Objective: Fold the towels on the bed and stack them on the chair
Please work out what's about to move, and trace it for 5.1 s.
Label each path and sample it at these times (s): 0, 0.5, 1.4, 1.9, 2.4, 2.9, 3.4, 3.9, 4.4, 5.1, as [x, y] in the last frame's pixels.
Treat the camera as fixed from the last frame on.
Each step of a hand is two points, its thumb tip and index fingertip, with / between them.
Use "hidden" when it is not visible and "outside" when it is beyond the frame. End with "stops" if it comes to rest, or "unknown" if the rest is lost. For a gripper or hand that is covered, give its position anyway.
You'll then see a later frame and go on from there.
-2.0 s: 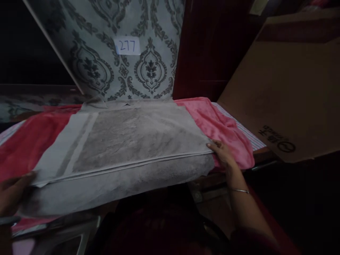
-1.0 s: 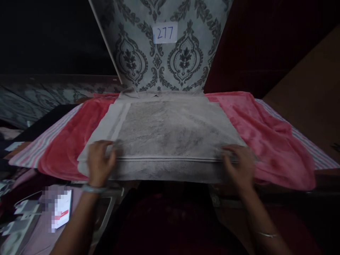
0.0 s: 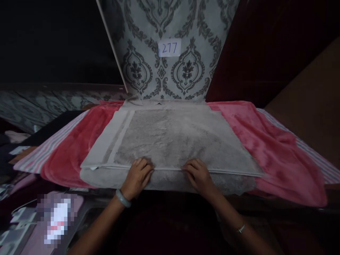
left hand: [151, 169]/[154, 171] [165, 152]/[165, 140] [169, 121]/[169, 114] [135, 116]/[133, 112] [135, 117]/[131, 112] [147, 122]/[148, 119] [155, 124]/[151, 119] [170, 146]/[170, 136] [170, 152]/[171, 141] [134, 129]/[132, 121]
right hand: [187, 169]/[181, 170] [175, 152]/[172, 141] [171, 120]/[170, 114] [200, 116]/[203, 113] [185, 116]/[187, 111] [187, 124]/[188, 118] [204, 129]/[206, 119] [223, 147]/[226, 139] [213, 140]/[212, 131] [128, 129]/[127, 122]

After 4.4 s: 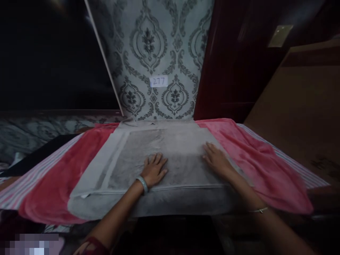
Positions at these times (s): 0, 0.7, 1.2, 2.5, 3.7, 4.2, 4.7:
left hand: [166, 170]/[166, 159] [130, 150]/[128, 142] [130, 147]/[128, 141] [130, 146]/[128, 141] [120, 166]/[120, 157] [148, 138]/[147, 132] [148, 136]/[146, 131]
right hand: [204, 156]/[203, 147] [124, 150]/[124, 143] [179, 139]/[183, 134] [177, 145]/[178, 138] [223, 166]/[224, 159] [160, 145]/[158, 137] [169, 133]/[170, 128]

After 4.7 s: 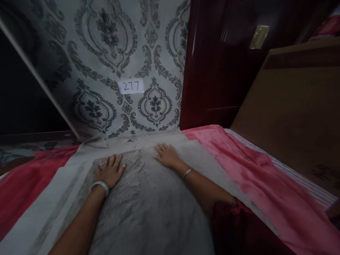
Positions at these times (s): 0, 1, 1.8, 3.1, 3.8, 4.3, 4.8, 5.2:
left hand: [123, 164]/[120, 156] [126, 177]/[126, 168] [101, 243]/[100, 215] outside outside/[114, 248] outside [79, 251]/[70, 222] outside/[55, 246]
right hand: [153, 156]/[154, 148] [164, 176]/[163, 164] [220, 202]/[217, 185] outside outside/[153, 241] outside/[154, 249] [127, 249]/[118, 223] [66, 227]/[60, 213]

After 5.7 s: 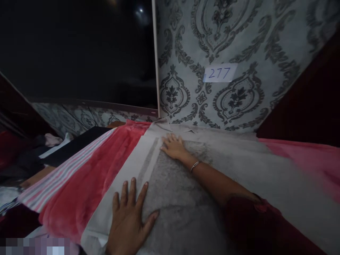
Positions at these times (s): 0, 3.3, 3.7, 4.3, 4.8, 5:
gray towel with pale stripes: [205, 195] [228, 208] [229, 207] [239, 205] [247, 204] [247, 206]
left hand: [152, 209]/[146, 184] [103, 253]/outside [113, 220]/[111, 227] unknown

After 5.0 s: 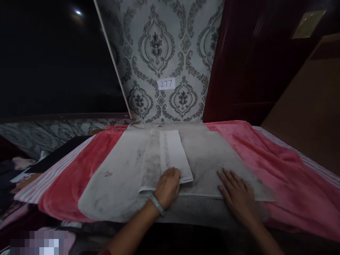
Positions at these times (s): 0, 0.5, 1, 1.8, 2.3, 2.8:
gray towel with pale stripes: [187, 163] [186, 162] [187, 162] [190, 161] [191, 162] [196, 163]
left hand: [174, 184]/[181, 179] [172, 178]/[176, 171] [173, 185]/[183, 179] [180, 186]/[189, 181] [183, 191]/[189, 186] [149, 191]/[154, 173]
right hand: [221, 185]/[217, 173] [184, 152]/[182, 148] [180, 143]/[177, 135] [183, 144]/[183, 137] [185, 145]/[184, 140] [185, 146]/[185, 141]

